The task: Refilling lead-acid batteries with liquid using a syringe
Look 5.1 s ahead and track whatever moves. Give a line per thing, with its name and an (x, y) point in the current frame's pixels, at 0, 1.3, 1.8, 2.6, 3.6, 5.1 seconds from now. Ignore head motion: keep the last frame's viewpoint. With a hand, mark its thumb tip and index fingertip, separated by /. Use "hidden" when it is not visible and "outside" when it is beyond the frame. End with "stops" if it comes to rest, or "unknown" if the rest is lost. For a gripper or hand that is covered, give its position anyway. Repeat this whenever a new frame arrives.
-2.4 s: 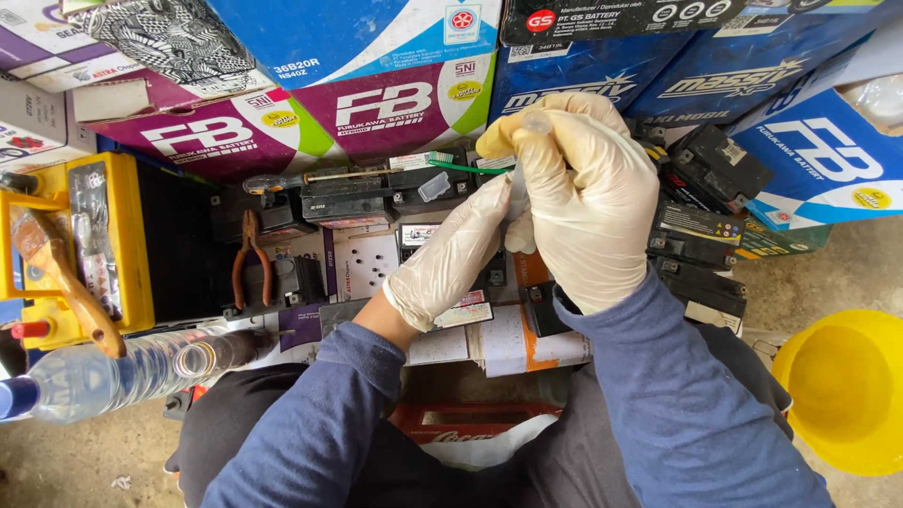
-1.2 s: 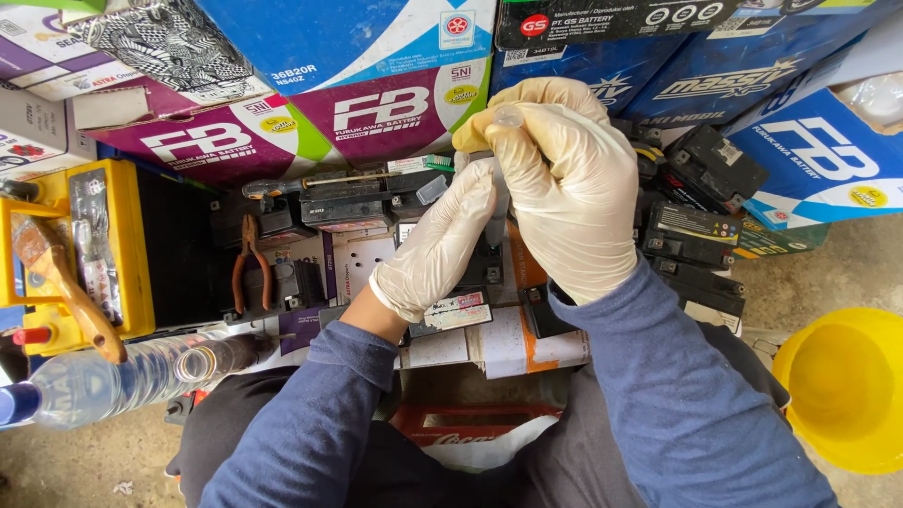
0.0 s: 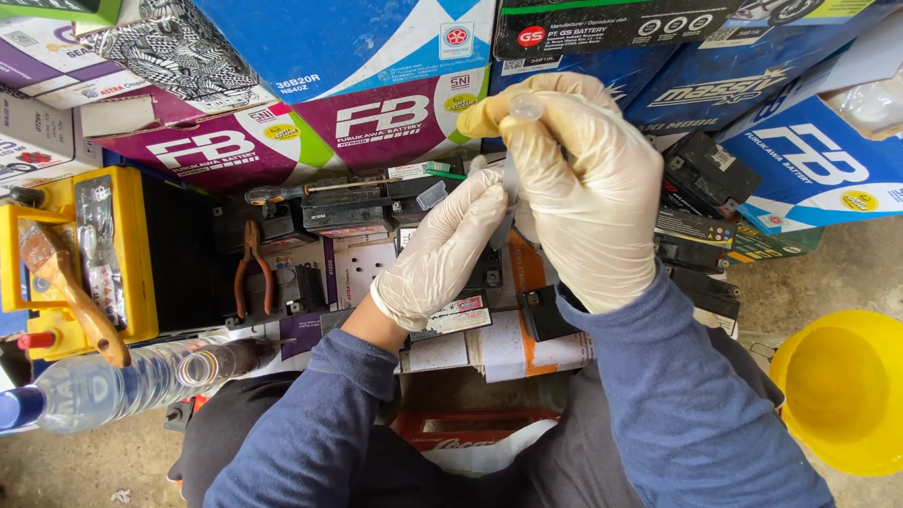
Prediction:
clear plastic syringe with needle: (511, 181) (239, 479) outside (182, 481) (182, 463) (190, 441)
left hand: (487, 213)/(494, 167) (271, 443)/(290, 417) (161, 507)/(190, 459) (160, 451)/(190, 408) (169, 445)/(201, 402) (176, 438)/(206, 397)
right hand: (511, 108)/(483, 119) outside/(186, 429) outside/(187, 488) outside/(167, 471) outside/(175, 474) (184, 478)/(183, 469)

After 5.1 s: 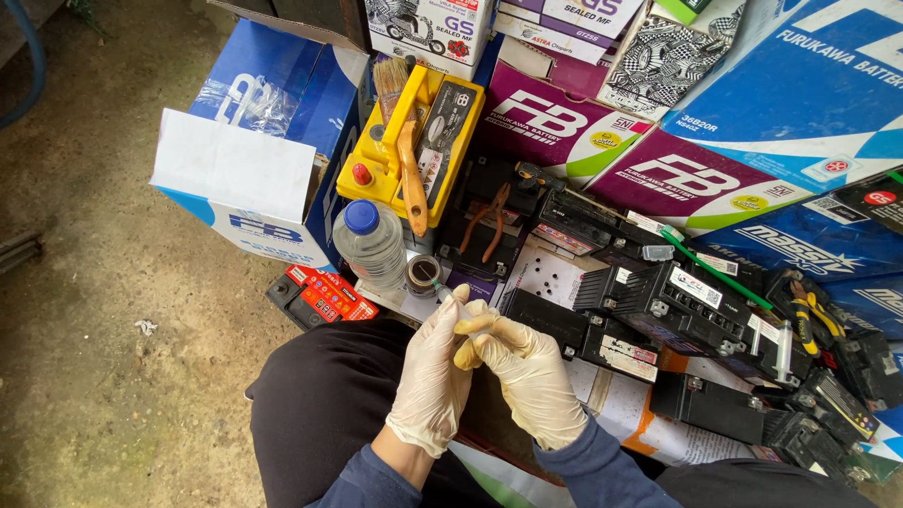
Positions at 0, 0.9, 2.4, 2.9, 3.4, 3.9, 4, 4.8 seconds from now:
clear plastic syringe with needle: (467, 315) (725, 313) (852, 307) (859, 295) (851, 301) (848, 305) (813, 303) (783, 292)
left hand: (449, 305)/(465, 288) (614, 340)/(636, 332) (801, 285)/(819, 273) (838, 323)/(851, 308) (825, 325)/(833, 312) (838, 266)/(853, 275) (779, 278)/(795, 270) (661, 283)/(677, 276)
right hand: (480, 340)/(463, 333) (701, 332)/(716, 289) (842, 299)/(866, 280) (900, 291)/(881, 266) (890, 290)/(865, 276) (896, 290)/(857, 278) (878, 287)/(858, 274) (892, 274)/(866, 264)

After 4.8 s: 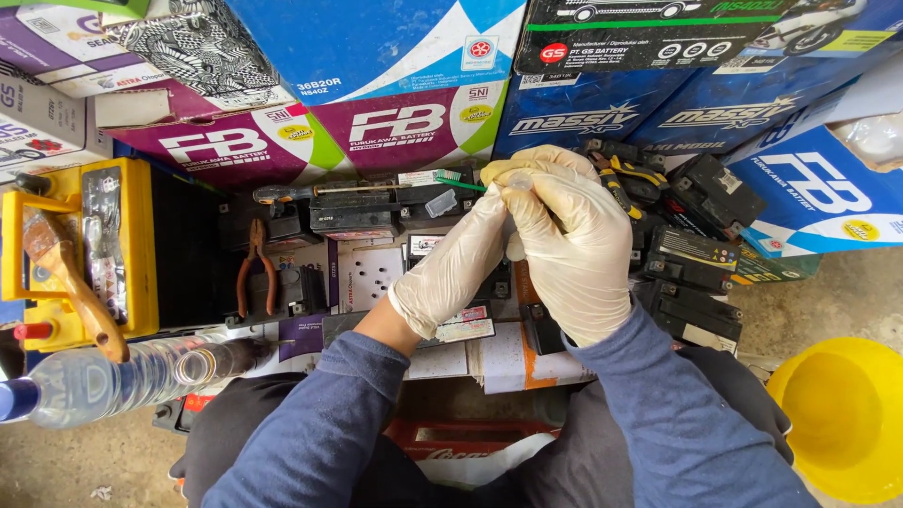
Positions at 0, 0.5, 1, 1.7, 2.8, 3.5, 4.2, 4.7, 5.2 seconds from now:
clear plastic syringe with needle: (509, 214) (510, 215) (514, 206) (517, 212) (522, 218) (525, 222) (533, 212) (527, 213) (541, 208)
left hand: (435, 247)/(457, 226) (426, 275)/(446, 252) (429, 289)/(449, 263) (470, 237)/(494, 205) (511, 211)/(528, 168) (518, 208)/(545, 175) (527, 207)/(553, 171) (514, 203)/(542, 172) (528, 211)/(559, 185)
right hand: (509, 183)/(498, 177) (511, 178)/(498, 183) (508, 169)/(505, 170) (517, 178)/(498, 169) (525, 183)/(501, 162) (532, 171)/(508, 162) (540, 163)/(523, 154) (526, 173)/(503, 152) (561, 149)/(526, 159)

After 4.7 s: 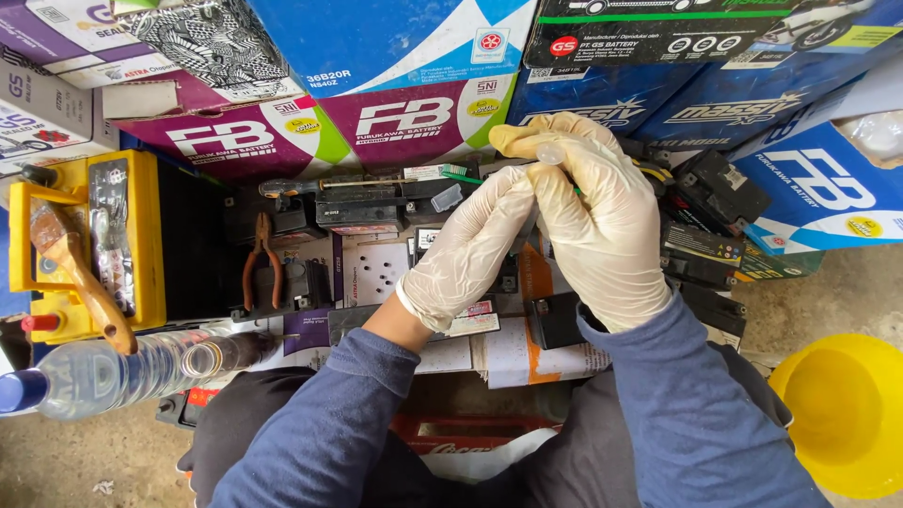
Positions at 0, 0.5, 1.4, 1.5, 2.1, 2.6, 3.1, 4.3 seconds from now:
clear plastic syringe with needle: (533, 205) (547, 200) (551, 189) (553, 188) (546, 194) (540, 193) (549, 184) (558, 183)
left hand: (521, 196)/(547, 166) (534, 204)/(565, 179) (531, 207)/(552, 175) (533, 207)/(556, 178) (530, 211)/(561, 181) (529, 212)/(555, 181) (529, 216)/(551, 184) (533, 209)/(556, 190)
right hand: (535, 164)/(511, 144) (568, 141)/(534, 152) (576, 122)/(539, 138) (581, 123)/(541, 143) (560, 138)/(523, 148) (562, 130)/(523, 145) (573, 114)/(541, 132) (582, 129)/(533, 125)

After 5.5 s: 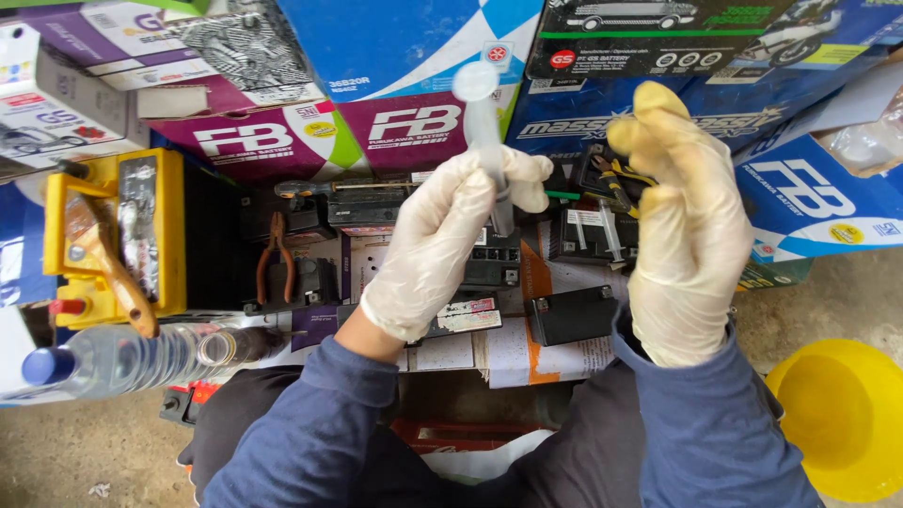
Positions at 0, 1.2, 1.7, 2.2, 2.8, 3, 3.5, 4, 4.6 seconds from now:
clear plastic syringe with needle: (490, 155) outside (178, 469) (191, 449) (189, 449) (194, 440) (186, 444) (198, 436) (191, 433)
left hand: (485, 179)/(536, 173) outside/(124, 492) (157, 442)/(188, 440) (167, 427)/(208, 387) (174, 419)/(210, 384) (185, 416)/(215, 377) (178, 419)/(212, 382) (188, 410)/(221, 380) (196, 404)/(218, 376)
right hand: (660, 199)/(651, 116) outside/(162, 457) outside/(184, 444) outside/(192, 432) outside/(179, 431) outside/(183, 432) outside/(156, 439) outside/(175, 443) (137, 497)/(170, 454)

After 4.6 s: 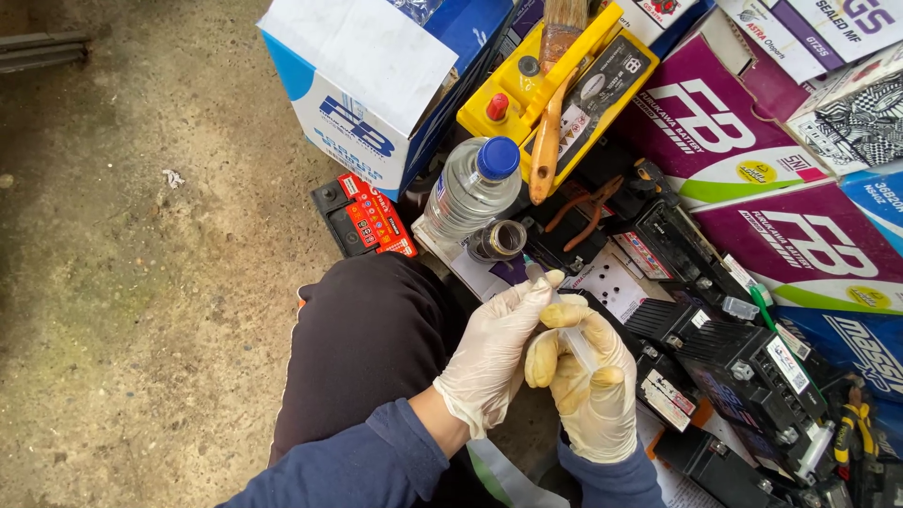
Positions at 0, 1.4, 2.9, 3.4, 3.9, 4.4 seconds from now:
clear plastic syringe with needle: (562, 319) (562, 319) (594, 309) outside outside outside
left hand: (546, 286)/(560, 275) (547, 284)/(560, 276) (587, 292)/(597, 278) (835, 497)/(843, 485) outside outside
right hand: (612, 375)/(544, 322) (597, 358)/(541, 314) (574, 363)/(616, 284) outside outside outside

